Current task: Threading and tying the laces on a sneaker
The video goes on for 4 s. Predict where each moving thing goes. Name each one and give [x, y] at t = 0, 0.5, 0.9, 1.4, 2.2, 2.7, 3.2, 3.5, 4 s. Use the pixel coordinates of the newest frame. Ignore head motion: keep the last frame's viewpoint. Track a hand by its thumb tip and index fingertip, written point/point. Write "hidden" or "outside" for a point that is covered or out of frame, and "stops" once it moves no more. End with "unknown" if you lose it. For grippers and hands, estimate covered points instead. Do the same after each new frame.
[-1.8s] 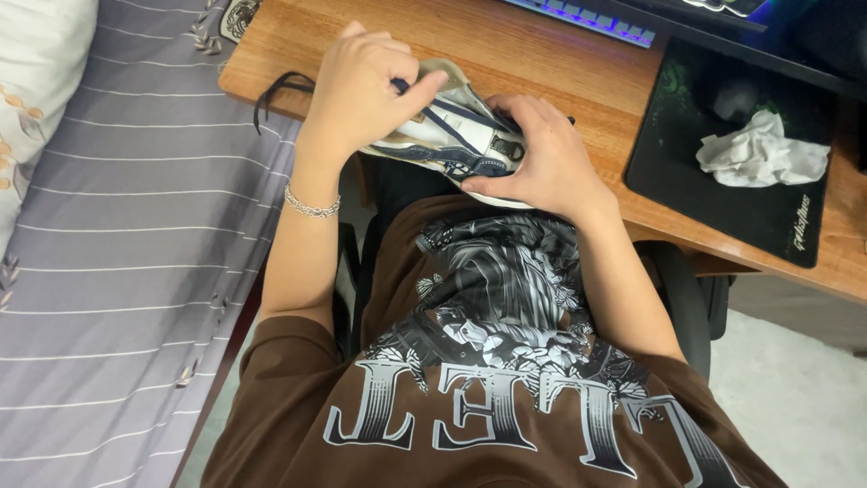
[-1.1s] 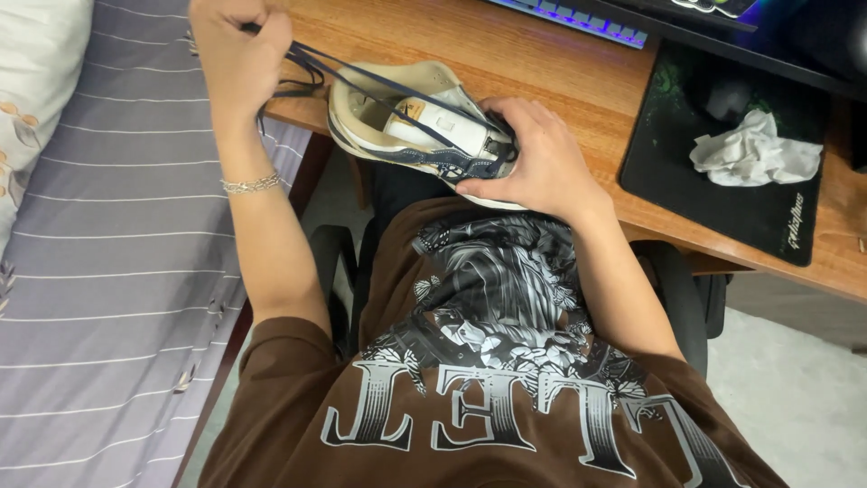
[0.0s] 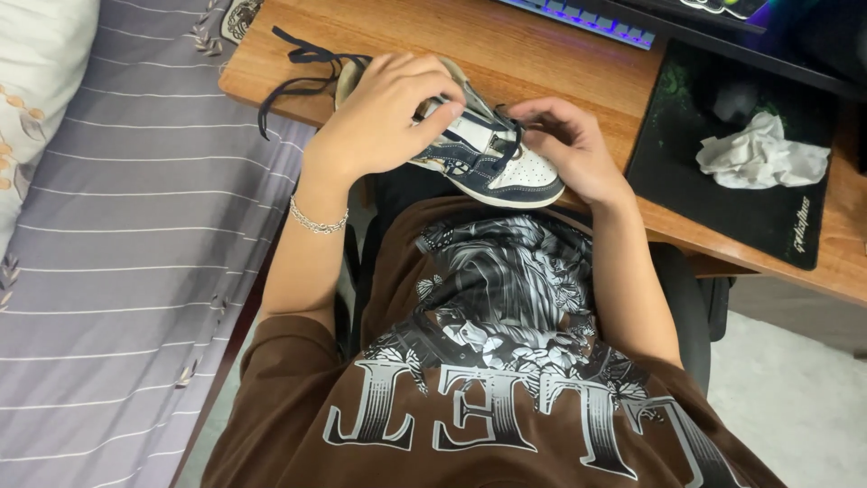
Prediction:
navy shoelace: [474, 119] [485, 124] [511, 136] [512, 130] [504, 134] [503, 134] [495, 123] [465, 120] [476, 132]
left hand: [459, 107]/[459, 112] [460, 109]/[464, 117] [500, 125]/[486, 125] [501, 119]/[491, 124] [491, 124]/[475, 116] [481, 124]/[467, 126] [498, 88]/[468, 100] [486, 58]/[447, 75] [487, 69]/[460, 74]
right hand: [523, 135]/[509, 117] [523, 122]/[525, 118] [526, 129]/[513, 123] [526, 120]/[524, 118] [522, 127]/[527, 127] [520, 137]/[519, 129] [505, 132]/[505, 118] [485, 139]/[492, 126] [517, 142]/[523, 129]

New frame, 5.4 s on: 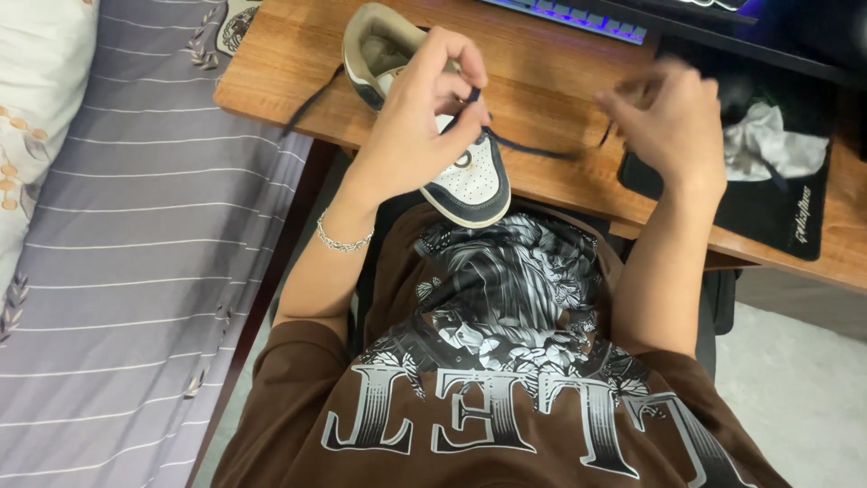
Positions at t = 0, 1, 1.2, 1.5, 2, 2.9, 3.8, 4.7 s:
navy and white sneaker: [433, 119] [431, 116] [431, 116] [431, 116] [431, 116] [425, 82] [445, 72] [444, 90]
navy shoelace: [528, 146] [557, 132] [555, 120] [555, 98] [556, 111] [536, 117] [556, 117] [547, 127]
left hand: [482, 105]/[476, 81] [498, 146]/[516, 124] [489, 133]/[484, 145] [451, 107]/[448, 115] [446, 125]/[466, 114] [462, 100]/[472, 103] [468, 105]/[478, 110] [474, 108]/[481, 106]
right hand: [604, 90]/[632, 92] [805, 63]/[747, 70] [840, 59]/[781, 59] outside/[817, 89] [848, 72]/[799, 58] [835, 233]/[731, 233] [540, 64]/[536, 52] [513, 82]/[516, 68]

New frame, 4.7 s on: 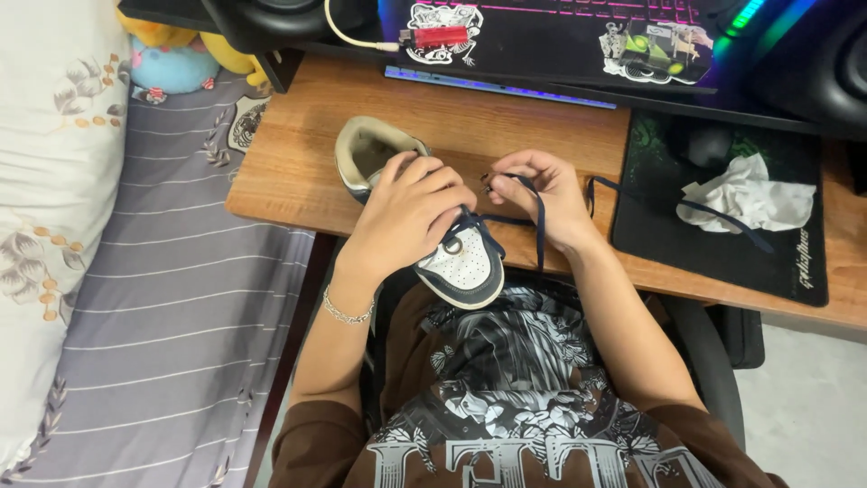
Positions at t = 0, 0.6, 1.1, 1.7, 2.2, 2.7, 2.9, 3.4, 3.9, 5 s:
navy shoelace: [531, 214] [523, 210] [508, 205] [505, 206] [499, 204] [503, 203] [503, 201] [492, 207] stops
left hand: [458, 209]/[465, 206] [456, 214]/[461, 205] [454, 208]/[460, 198] [456, 211]/[458, 204] [457, 210]/[457, 202] [458, 208]/[458, 201] [458, 207]/[459, 201] [455, 210]/[450, 197] [451, 214]/[443, 214] [454, 218]/[444, 215]
right hand: [493, 179]/[495, 164] [487, 182]/[496, 166] [478, 192]/[485, 180] [476, 190]/[485, 184] [476, 193]/[486, 185] [476, 192]/[485, 184] [477, 192]/[486, 184] [466, 198]/[479, 189] [464, 203]/[473, 193] [471, 199]/[475, 191]

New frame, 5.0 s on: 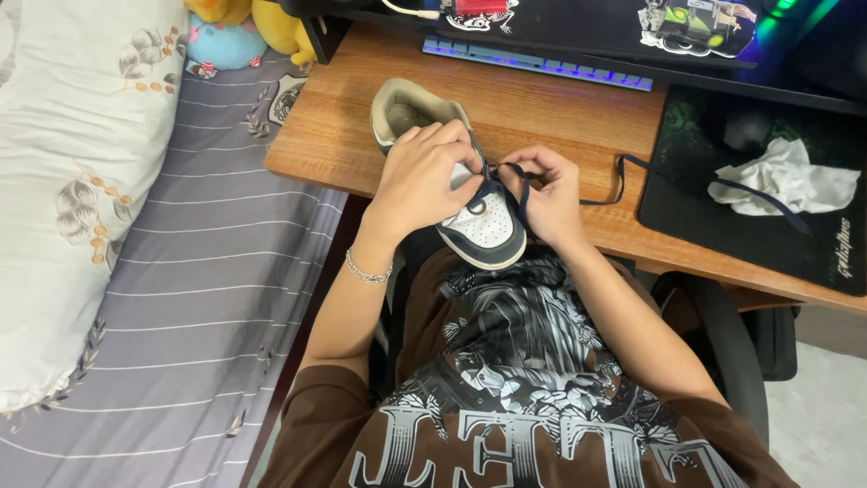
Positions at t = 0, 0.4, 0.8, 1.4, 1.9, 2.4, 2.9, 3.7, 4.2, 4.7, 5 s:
navy shoelace: [516, 175] [504, 182] [504, 183] [506, 184] [505, 184] [498, 187] [496, 185] stops
left hand: [478, 183]/[469, 179] [480, 177]/[473, 172] [480, 183]/[469, 174] [480, 179]/[470, 175] [482, 183]/[469, 173] [457, 182]/[451, 186] [459, 176]/[448, 177] [458, 178]/[452, 177] [427, 161]/[423, 148] [472, 181]/[463, 179] [441, 167]/[433, 164]
right hand: [496, 168]/[500, 160] [486, 179]/[481, 161] [482, 184]/[480, 172] [490, 190]/[482, 173] [491, 196]/[483, 174] [493, 198]/[485, 176] [504, 202]/[485, 177] [513, 197]/[483, 177] [511, 190]/[481, 175] [505, 198]/[484, 178] [505, 197]/[483, 177]

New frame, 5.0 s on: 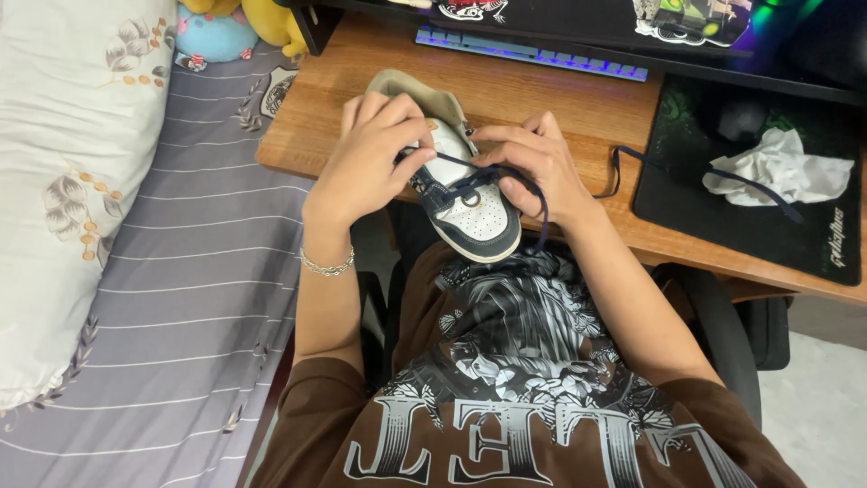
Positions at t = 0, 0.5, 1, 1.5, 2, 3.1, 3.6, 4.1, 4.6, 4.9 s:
left hand: [433, 156]/[425, 153] [468, 172]/[457, 168] [413, 142]/[413, 135] [465, 164]/[458, 163] [408, 135]/[402, 126] [446, 162]/[439, 151] [472, 163]/[458, 167] [469, 163]/[462, 167] [466, 166]/[457, 172] [459, 164]/[445, 179]
right hand: [497, 185]/[476, 166] [496, 185]/[477, 166] [500, 179]/[478, 165] [499, 180]/[478, 164] [498, 182]/[478, 165] [488, 177]/[476, 163] [509, 173]/[475, 163] [506, 159]/[475, 159] [498, 131]/[474, 163] [483, 147]/[480, 159]

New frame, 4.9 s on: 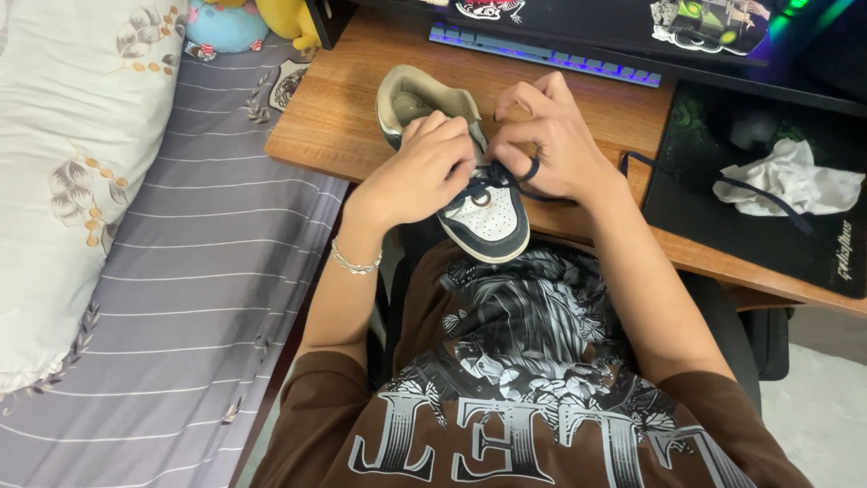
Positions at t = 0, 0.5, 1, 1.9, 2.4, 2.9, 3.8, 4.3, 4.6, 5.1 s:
navy and white sneaker: [454, 167] [443, 165] [442, 165] [448, 183] [450, 183] [457, 169] [462, 161] stops
navy shoelace: [492, 174] [470, 173] [462, 167] [500, 176] [508, 177] [515, 160] [521, 149] stops
left hand: [470, 163]/[456, 178] [392, 135]/[375, 158] [332, 91]/[326, 116] [465, 210]/[452, 189] [456, 203]/[450, 201] [472, 185]/[458, 184] [490, 175]/[477, 177] stops
right hand: [496, 146]/[492, 159] [490, 189]/[477, 165] [485, 176]/[479, 167] [637, 176]/[630, 144] outside outside [771, 88]/[728, 121] [628, 140]/[623, 161] [626, 168]/[616, 152] [573, 184]/[569, 169]

